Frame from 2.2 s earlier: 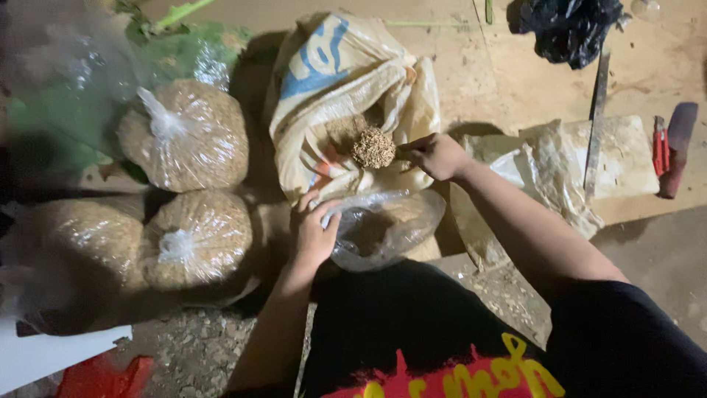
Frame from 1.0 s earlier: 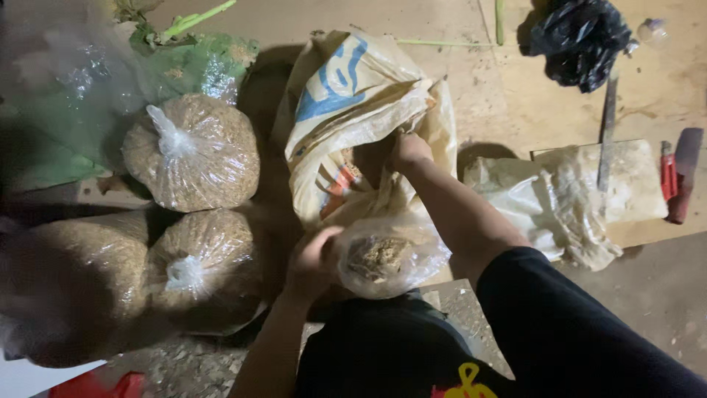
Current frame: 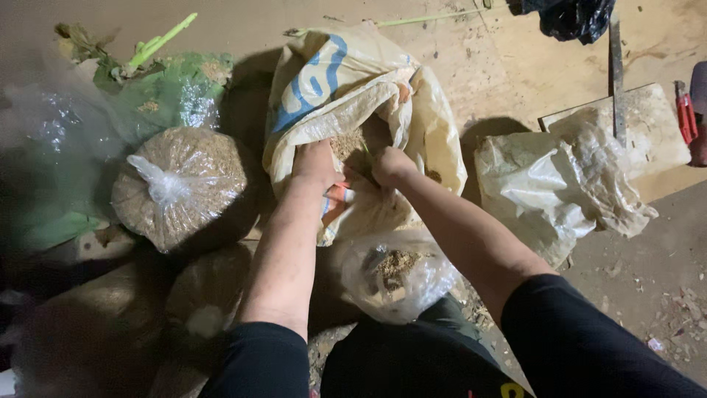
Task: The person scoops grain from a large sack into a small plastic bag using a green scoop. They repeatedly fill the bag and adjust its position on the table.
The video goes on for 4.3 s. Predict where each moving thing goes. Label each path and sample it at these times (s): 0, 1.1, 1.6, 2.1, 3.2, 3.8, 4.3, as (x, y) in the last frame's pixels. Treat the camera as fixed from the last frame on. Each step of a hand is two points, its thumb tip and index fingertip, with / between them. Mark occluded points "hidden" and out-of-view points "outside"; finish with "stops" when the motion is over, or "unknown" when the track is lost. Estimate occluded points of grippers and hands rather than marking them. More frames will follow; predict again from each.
green plastic scoop: hidden (409, 178) (419, 224) (373, 145) hidden (393, 156) (410, 253)
small open clear plastic bag: (398, 275) (398, 275) (398, 257) (394, 268) stops
left hand: (342, 179)/(323, 125) (345, 265)/(320, 253) (354, 279)/(331, 282) (347, 224)/(315, 206) (349, 198)/(322, 161) (336, 264)/(315, 249) (347, 267)/(340, 261)
right hand: (377, 166)/(381, 168) (430, 178)/(419, 178) (451, 225)/(441, 214) (400, 152)/(390, 148) (365, 167)/(360, 165) (415, 165)/(405, 163) (436, 256)/(427, 247)

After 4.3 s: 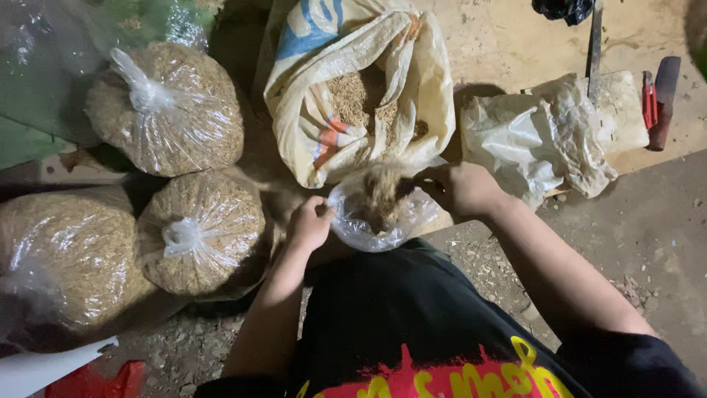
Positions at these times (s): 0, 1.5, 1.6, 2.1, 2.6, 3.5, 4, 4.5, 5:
green plastic scoop: (400, 186) (480, 154) (466, 143) (399, 103) (389, 93) (390, 97) (391, 99) (410, 183) (434, 127)
small open clear plastic bag: (381, 210) (392, 202) (392, 202) (392, 202) (392, 202) (392, 202) (391, 214) (398, 216) (394, 211)
left hand: (335, 209)/(328, 204) (447, 215)/(445, 201) (434, 209)/(434, 197) (313, 153)/(276, 146) (289, 154)/(283, 156) (315, 164)/(297, 152) (341, 218)/(325, 211) (348, 212)/(338, 205) (356, 216)/(332, 208)
right hand: (424, 188)/(416, 182) (477, 182)/(471, 203) (459, 181)/(455, 197) (406, 121)/(413, 112) (408, 108)/(413, 111) (354, 113)/(360, 115) (410, 103)/(400, 105) (449, 190)/(450, 187) (472, 143)/(454, 115)

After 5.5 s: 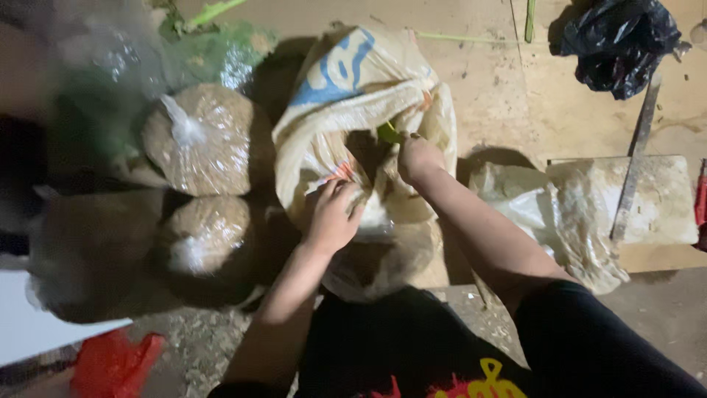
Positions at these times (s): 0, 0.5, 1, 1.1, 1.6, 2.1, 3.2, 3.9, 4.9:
green plastic scoop: (390, 134) hidden hidden hidden (396, 145) (393, 215) hidden (380, 151) (387, 192)
small open clear plastic bag: (378, 263) (378, 263) (378, 263) (378, 263) (379, 257) (376, 250) (380, 251) (380, 251) (376, 244)
left hand: (361, 205)/(357, 186) (350, 209)/(349, 185) (345, 207)/(355, 185) (350, 210)/(355, 184) (335, 239)/(335, 227) (335, 260)/(309, 252) (360, 163)/(361, 135) (337, 153)/(342, 122) (328, 244)/(301, 241)
right hand: (404, 150)/(409, 154) (388, 149)/(393, 148) (386, 164)/(378, 156) (379, 164)/(370, 157) (411, 154)/(403, 151) (420, 220)/(403, 214) (395, 134)/(401, 129) (384, 158)/(382, 148) (415, 203)/(395, 197)

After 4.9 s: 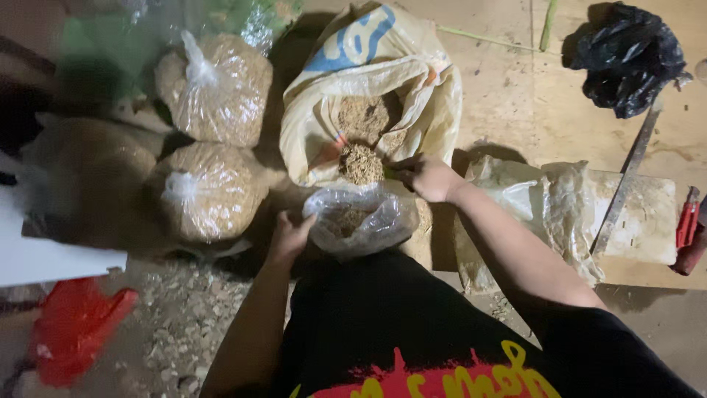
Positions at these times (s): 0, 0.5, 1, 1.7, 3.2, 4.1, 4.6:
green plastic scoop: (377, 166) (381, 197) (405, 155) (364, 115) (418, 130) (405, 152) (405, 152)
small open clear plastic bag: (360, 219) (360, 219) (340, 220) (340, 220) (315, 204) (340, 217) (346, 229)
large cream grain sack with blue print: (372, 94) (372, 94) (372, 94) (363, 97) (382, 116) stops
left hand: (314, 213)/(287, 208) (320, 230)/(311, 214) (299, 184)/(277, 172) (325, 169)/(328, 168) (331, 243)/(332, 237) (359, 254)/(364, 252) (319, 200)/(302, 183)
right hand: (402, 180)/(384, 172) (410, 210)/(395, 196) (418, 178)/(421, 163) (376, 143)/(376, 129) (414, 158)/(421, 157) (380, 210)/(400, 211) (364, 231)/(372, 224)

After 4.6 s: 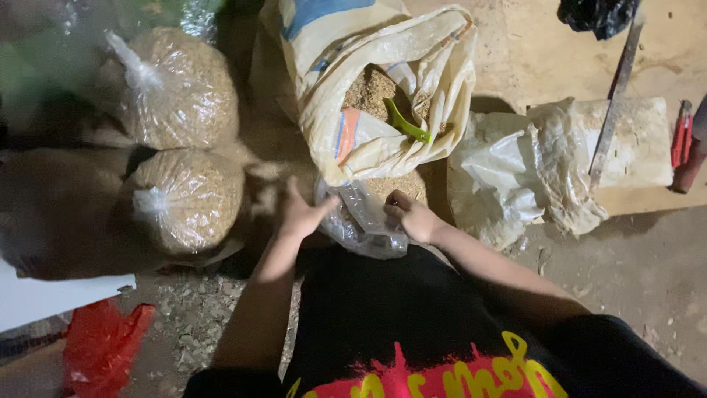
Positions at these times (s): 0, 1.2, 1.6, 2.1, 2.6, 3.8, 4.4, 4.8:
small open clear plastic bag: (365, 219) (370, 214) (384, 217) (394, 215) (389, 221) (354, 218) (361, 217) (363, 224)
left hand: (324, 192)/(302, 179) (317, 222)/(302, 205) (332, 227)/(335, 213) (360, 228)/(358, 198) (328, 184)/(350, 190) (322, 213)/(325, 217) (323, 231)/(325, 200) (341, 176)/(290, 144)
right hand: (382, 216)/(387, 206) (428, 203)/(440, 176) (452, 212)/(446, 214) (436, 220)/(434, 189) (446, 181)/(428, 188) (403, 223)/(393, 221) (403, 201)/(419, 191) (409, 132)/(413, 122)

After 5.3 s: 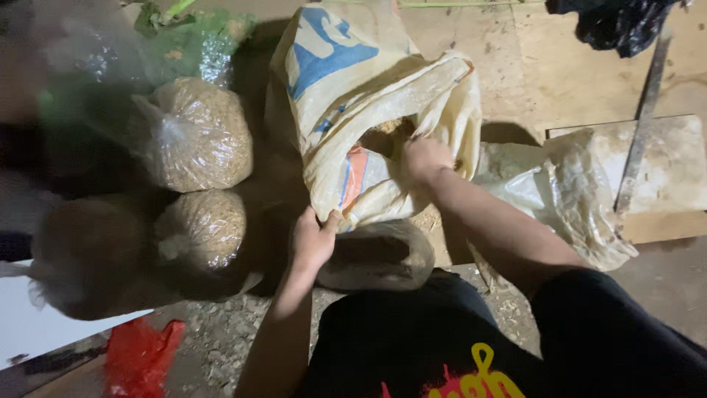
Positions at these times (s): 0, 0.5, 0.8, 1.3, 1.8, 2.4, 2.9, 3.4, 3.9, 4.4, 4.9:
green plastic scoop: (402, 133) (392, 143) (396, 134) (415, 136) (408, 224) (399, 250) (459, 171) (394, 131) (383, 141) (409, 142) (421, 227)
left hand: (337, 208)/(327, 202) (339, 214)/(329, 206) (337, 222)/(330, 213) (337, 217)/(332, 214) (333, 210)/(331, 199) (334, 216)/(332, 205) (349, 218)/(339, 196) (346, 221)/(342, 214) (345, 214)/(341, 200) (338, 217)/(339, 210) (331, 212)/(331, 194)
right hand: (405, 163)/(416, 159) (399, 148)/(403, 141) (412, 136)/(416, 131) (441, 144)/(451, 138) (443, 233)/(452, 221) (416, 264)/(424, 253) (489, 203)/(501, 199) (412, 142)/(413, 128) (386, 138)/(387, 133) (434, 148)/(438, 143) (463, 245)/(459, 234)

